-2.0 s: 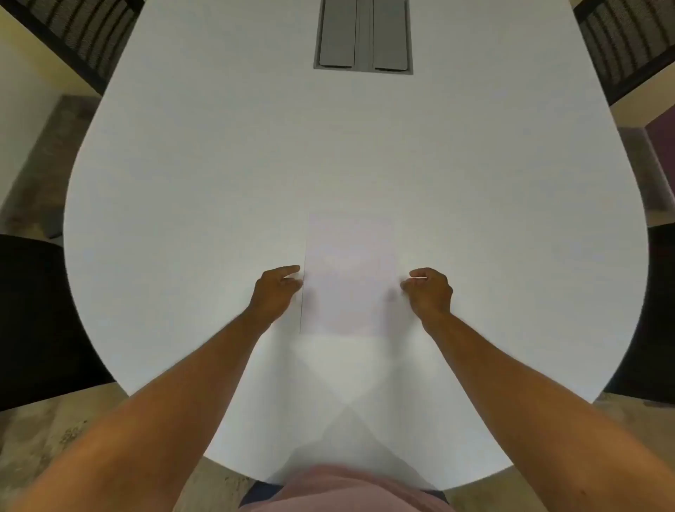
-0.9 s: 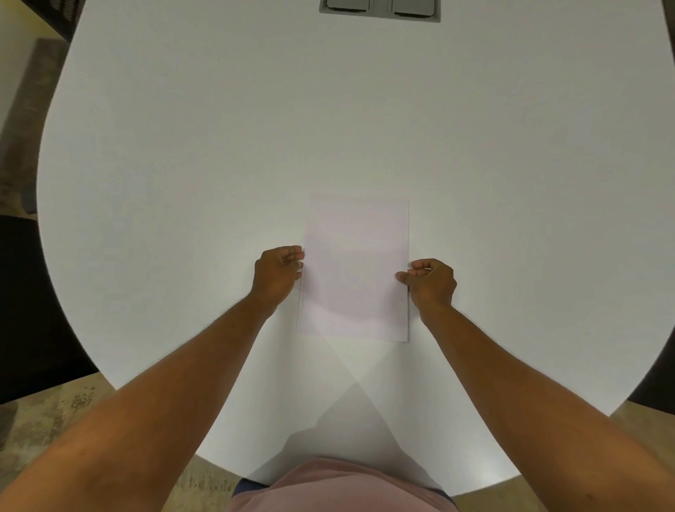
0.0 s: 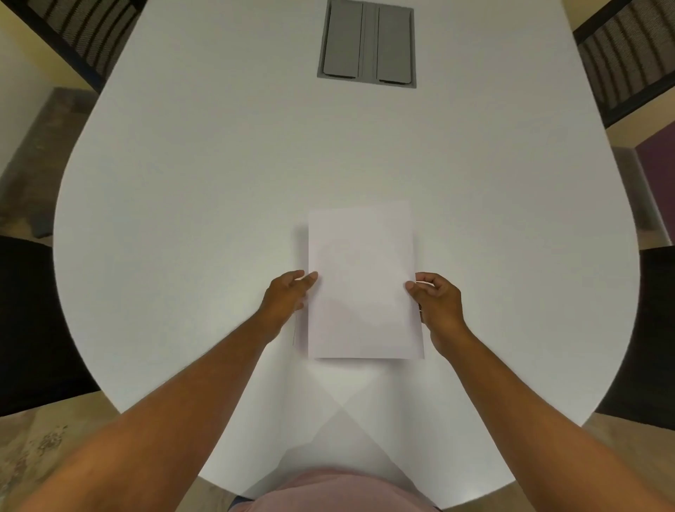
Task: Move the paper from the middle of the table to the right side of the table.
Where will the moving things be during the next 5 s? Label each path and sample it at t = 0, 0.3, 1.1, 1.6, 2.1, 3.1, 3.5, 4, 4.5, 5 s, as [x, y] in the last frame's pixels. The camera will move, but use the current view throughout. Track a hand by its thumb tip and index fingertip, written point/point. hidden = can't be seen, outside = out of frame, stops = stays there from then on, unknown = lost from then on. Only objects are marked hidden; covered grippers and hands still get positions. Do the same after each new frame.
white paper sheet: [363, 282] [372, 296] [527, 373] outside outside outside outside outside outside outside
left hand: [316, 272]/[306, 274] [331, 286]/[333, 280] [497, 357]/[446, 351] outside/[665, 378] outside outside outside outside outside [653, 10]/[644, 18]
right hand: [407, 284]/[412, 279] [424, 303]/[427, 297] [567, 421]/[587, 412] outside outside outside outside outside outside outside

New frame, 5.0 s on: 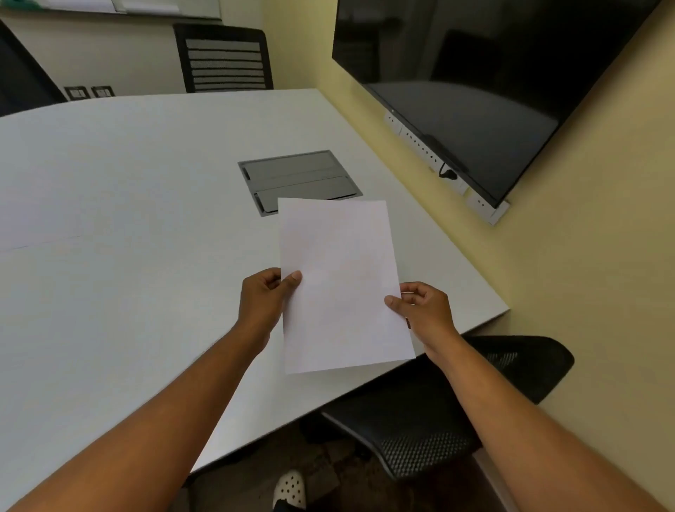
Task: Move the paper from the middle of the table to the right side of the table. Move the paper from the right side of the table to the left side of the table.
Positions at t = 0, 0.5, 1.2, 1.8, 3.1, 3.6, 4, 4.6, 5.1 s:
white paper sheet: [341, 283] [362, 267] [365, 282] [361, 288] stops
left hand: [298, 273]/[299, 277] [321, 273]/[325, 267] [333, 295]/[326, 290] [332, 301]/[324, 295] [354, 322]/[336, 299] [357, 315]/[336, 287] [360, 281]/[333, 252] [349, 246]/[314, 198] [136, 373]/[58, 303]
right hand: [386, 300]/[394, 293] [400, 277]/[404, 271] [396, 284]/[400, 277] [396, 292]/[399, 285] [396, 302]/[389, 283] [397, 295]/[391, 277] [403, 253]/[396, 242] [383, 222]/[384, 184] [195, 329]/[204, 264]

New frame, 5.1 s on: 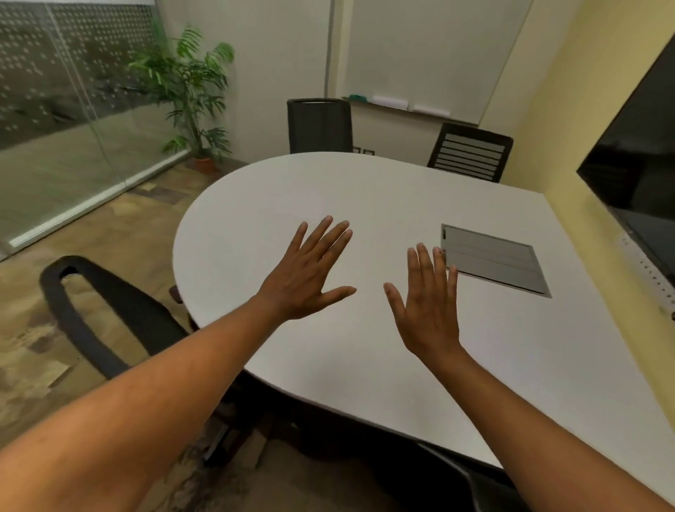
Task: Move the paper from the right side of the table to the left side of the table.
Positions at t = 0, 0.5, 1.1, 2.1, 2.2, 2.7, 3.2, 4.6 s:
left hand: [352, 286]/[346, 230] [256, 226]/[246, 178] [202, 194]/[201, 153] [177, 161]/[193, 126] [184, 159]/[198, 125] [188, 155]/[207, 128] [189, 148]/[212, 126] [282, 161]/[296, 165]
right hand: [391, 284]/[414, 252] [300, 227]/[322, 198] [240, 205]/[265, 182] [203, 169]/[231, 154] [211, 168]/[238, 154] [203, 168]/[227, 157] [198, 159]/[220, 153] [260, 189]/[270, 195]

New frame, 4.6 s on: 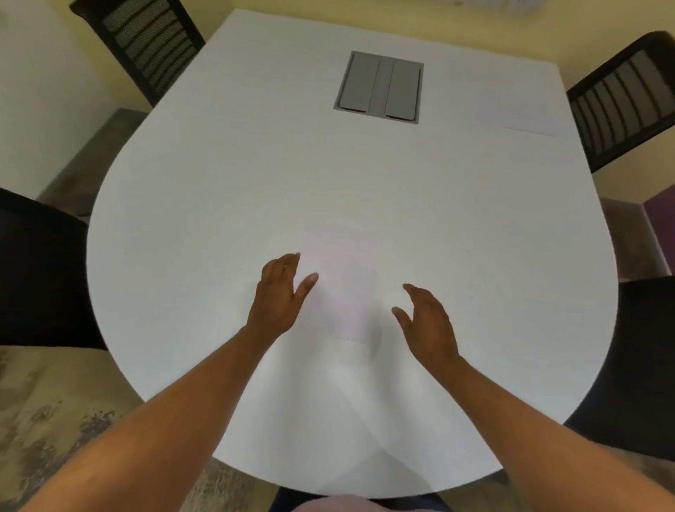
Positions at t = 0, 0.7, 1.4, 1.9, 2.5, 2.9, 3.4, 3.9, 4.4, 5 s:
white paper sheet: [340, 283] [340, 283] [332, 278] [334, 279] [360, 279] [379, 301] [407, 325] [510, 385] [540, 331] [553, 300]
left hand: [312, 276]/[294, 256] [293, 265]/[291, 260] [289, 265]/[289, 258] [287, 267]/[289, 259] [296, 258]/[294, 259] [337, 277]/[334, 265] [365, 309]/[358, 303] [460, 378]/[457, 383] [495, 330]/[478, 326] [522, 321]/[526, 324]
right hand: [397, 310]/[407, 289] [376, 285]/[386, 278] [363, 279]/[376, 274] [365, 281]/[378, 277] [395, 270]/[399, 267] [425, 294]/[428, 290] [471, 402]/[483, 383] [605, 438]/[621, 426] [642, 359]/[652, 346] [639, 308]/[642, 295]

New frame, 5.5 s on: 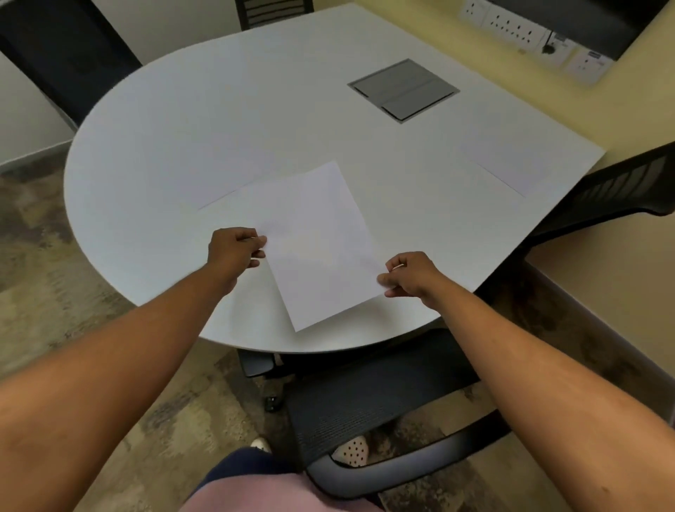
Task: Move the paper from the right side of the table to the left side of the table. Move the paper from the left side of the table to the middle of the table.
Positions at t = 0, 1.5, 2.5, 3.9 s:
white paper sheet: [316, 243] [339, 259] [340, 252] [338, 247]
left hand: [264, 241]/[261, 238] [303, 262]/[296, 248] [328, 279]/[311, 249] [323, 254]/[306, 224]
right hand: [380, 281]/[386, 271] [388, 292]/[393, 279] [387, 281]/[382, 261] [400, 226]/[398, 203]

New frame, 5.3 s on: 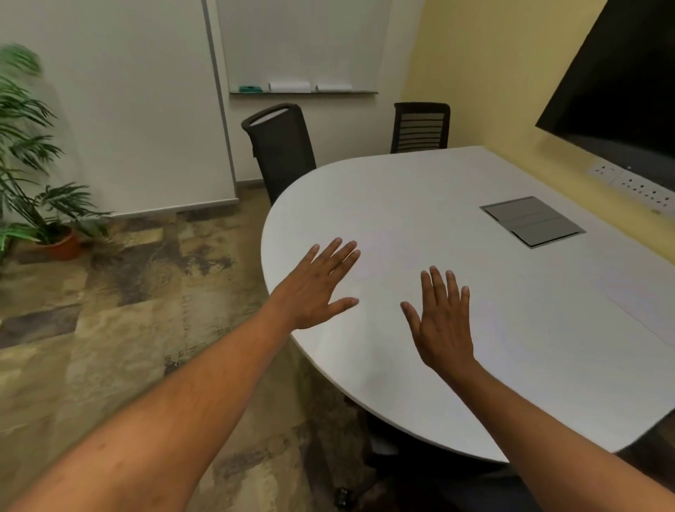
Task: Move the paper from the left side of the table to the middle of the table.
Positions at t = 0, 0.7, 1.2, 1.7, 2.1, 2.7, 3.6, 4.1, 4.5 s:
white paper sheet: [378, 251] [378, 251] [378, 251] [378, 251] [378, 251] [378, 251] [378, 254] [381, 243] [362, 239]
left hand: [356, 297]/[354, 250] [333, 220]/[342, 189] [342, 210]/[356, 189] [355, 204]/[370, 194] [353, 220]/[354, 220] [348, 233]/[354, 232] [351, 231]/[356, 230] [350, 227]/[359, 230] [331, 220]/[342, 220]
right hand: [408, 303]/[428, 275] [369, 234]/[390, 224] [373, 224]/[395, 221] [373, 228]/[396, 236] [379, 260]/[388, 264] [378, 267]/[386, 271] [381, 264]/[388, 268] [381, 254]/[384, 257] [376, 237]/[381, 240]

